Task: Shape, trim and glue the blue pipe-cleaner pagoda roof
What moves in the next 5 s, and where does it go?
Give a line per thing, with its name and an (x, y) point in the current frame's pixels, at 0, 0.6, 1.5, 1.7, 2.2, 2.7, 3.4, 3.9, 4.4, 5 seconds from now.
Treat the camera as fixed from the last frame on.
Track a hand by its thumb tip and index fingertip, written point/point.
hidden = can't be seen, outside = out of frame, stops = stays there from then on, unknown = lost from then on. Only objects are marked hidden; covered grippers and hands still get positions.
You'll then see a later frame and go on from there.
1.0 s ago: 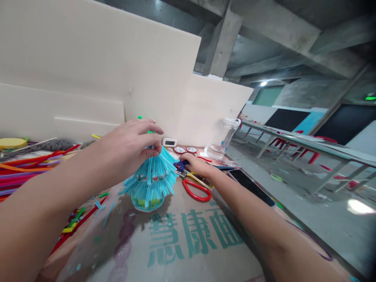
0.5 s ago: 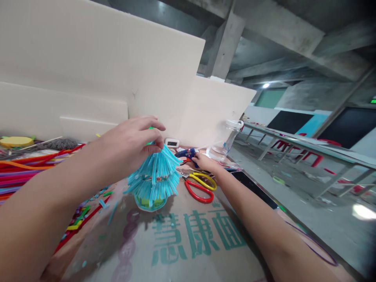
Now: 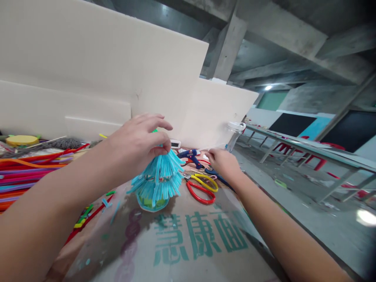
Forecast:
blue pipe-cleaner pagoda: (156, 178) (160, 185) (156, 181) stops
left hand: (167, 147)/(166, 152) (180, 161)/(180, 166) (172, 157)/(170, 156) stops
right hand: (205, 155)/(206, 159) (184, 181)/(185, 191) (180, 184)/(182, 195) (179, 185)/(181, 196) (173, 190)/(179, 179) (178, 186)/(175, 179) (179, 186)/(176, 180) (178, 185)/(174, 179) (178, 185)/(177, 175) (177, 184)/(174, 177)

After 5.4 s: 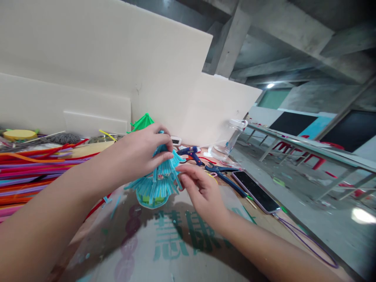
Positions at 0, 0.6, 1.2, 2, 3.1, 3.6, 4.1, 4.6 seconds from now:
scissors with red and yellow handles: (209, 174) (209, 174) (209, 174) (191, 175) (204, 177) (204, 177) (202, 178) (200, 178)
left hand: (173, 153)/(170, 152) (176, 157)/(174, 157) (176, 164)/(173, 160) (175, 166)/(170, 161) (168, 167)/(163, 163) stops
right hand: (184, 178)/(177, 171) (178, 183)/(177, 173) (179, 181)/(175, 176) (200, 186)/(186, 169) (214, 192)/(203, 180) (212, 191)/(202, 181) (209, 191)/(201, 181) (208, 193)/(200, 183)

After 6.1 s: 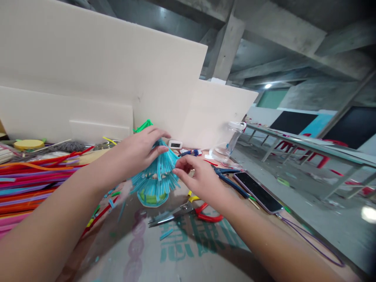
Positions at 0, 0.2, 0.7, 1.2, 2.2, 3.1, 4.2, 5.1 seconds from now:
left hand: (168, 148)/(170, 139) (167, 148)/(170, 138) (168, 148)/(170, 140) (166, 146)/(168, 139) (177, 162)/(173, 160) (175, 162)/(172, 159) (163, 138)/(161, 140) (167, 140)/(162, 141)
right hand: (174, 170)/(176, 170) (174, 171)/(176, 171) (173, 172)/(173, 170) (176, 178)/(180, 167) (177, 175)/(176, 173) (181, 171)/(175, 173) outside (173, 207)/(172, 206)

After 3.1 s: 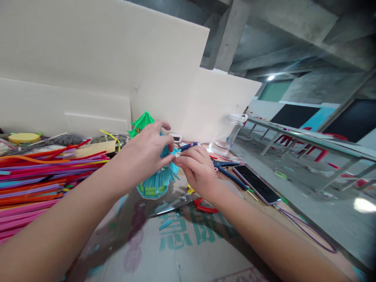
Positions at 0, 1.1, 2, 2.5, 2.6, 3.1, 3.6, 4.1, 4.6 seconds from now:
blue pipe-cleaner pagoda: (157, 172) (155, 164) (155, 165) (152, 164) (150, 165) (147, 163) (154, 172) (155, 175) (155, 176)
scissors with red and yellow handles: (187, 201) (187, 201) (187, 201) (187, 201) (187, 200) (191, 200) (205, 164) stops
left hand: (174, 154)/(171, 152) (161, 130)/(159, 132) (165, 132)/(160, 133) (158, 128)/(152, 129) (156, 127)/(149, 128) (153, 123)/(150, 130) (159, 118)/(154, 127) (162, 120)/(156, 129) (163, 120)/(156, 129)
right hand: (180, 163)/(174, 165) outside (172, 199)/(171, 198) (194, 202)/(186, 196) (205, 198)/(192, 192) (200, 206)/(190, 199) (200, 174)/(204, 158) (198, 176)/(202, 157) (198, 177)/(204, 157)

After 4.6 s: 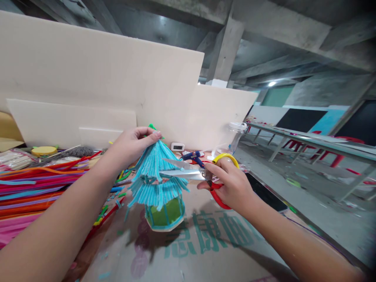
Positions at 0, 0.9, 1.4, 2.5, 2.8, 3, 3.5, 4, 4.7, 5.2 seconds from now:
blue pipe-cleaner pagoda: (160, 183) (163, 187) (165, 189) (155, 176) (158, 168) (159, 161) (162, 169) (168, 178) (160, 182) (164, 189)
scissors with red and yellow handles: (204, 174) (201, 183) (201, 184) (204, 173) (198, 183) (221, 187) stops
left hand: (166, 133)/(160, 141) (168, 137)/(162, 145) (169, 138)/(164, 147) (164, 139)/(158, 144) (163, 134)/(158, 140) (164, 131)/(157, 135) (173, 142)/(168, 145) (183, 151)/(175, 153) (170, 140)/(161, 148) (182, 148)/(172, 155)
right hand: (200, 185)/(204, 166) (197, 192)/(203, 175) (199, 190)/(203, 174) (203, 179)/(199, 167) (198, 183)/(195, 172) (189, 174)/(183, 180) (173, 175)/(173, 186) (172, 180)/(168, 191) (177, 190)/(179, 176) (176, 196)/(176, 185)

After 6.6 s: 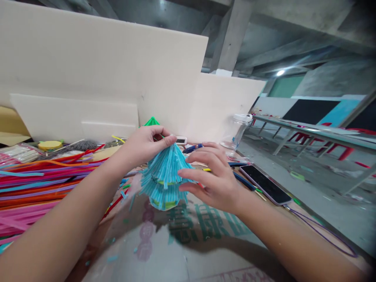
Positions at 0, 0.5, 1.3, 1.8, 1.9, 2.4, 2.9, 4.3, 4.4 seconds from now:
blue pipe-cleaner pagoda: (165, 175) (170, 182) (170, 182) (156, 167) (156, 167) (155, 168) (152, 183) (155, 193) (155, 194)
scissors with red and yellow handles: (204, 172) (204, 172) (204, 172) (204, 172) (198, 174) (200, 170) (201, 145) (192, 171) (192, 171)
left hand: (178, 138)/(172, 145) (184, 141)/(177, 148) (185, 141)/(177, 148) (163, 129)/(157, 136) (162, 130)/(157, 137) (158, 127)/(153, 135) (157, 129)/(154, 136) (168, 135)/(163, 143) (168, 135)/(163, 143)
right hand: (182, 186)/(182, 175) (179, 189)/(182, 183) (177, 189)/(181, 186) (199, 170)/(193, 166) (206, 180)/(197, 171) (213, 177)/(201, 164) (200, 164)/(204, 143) (194, 176)/(196, 159) (195, 175)/(196, 159)

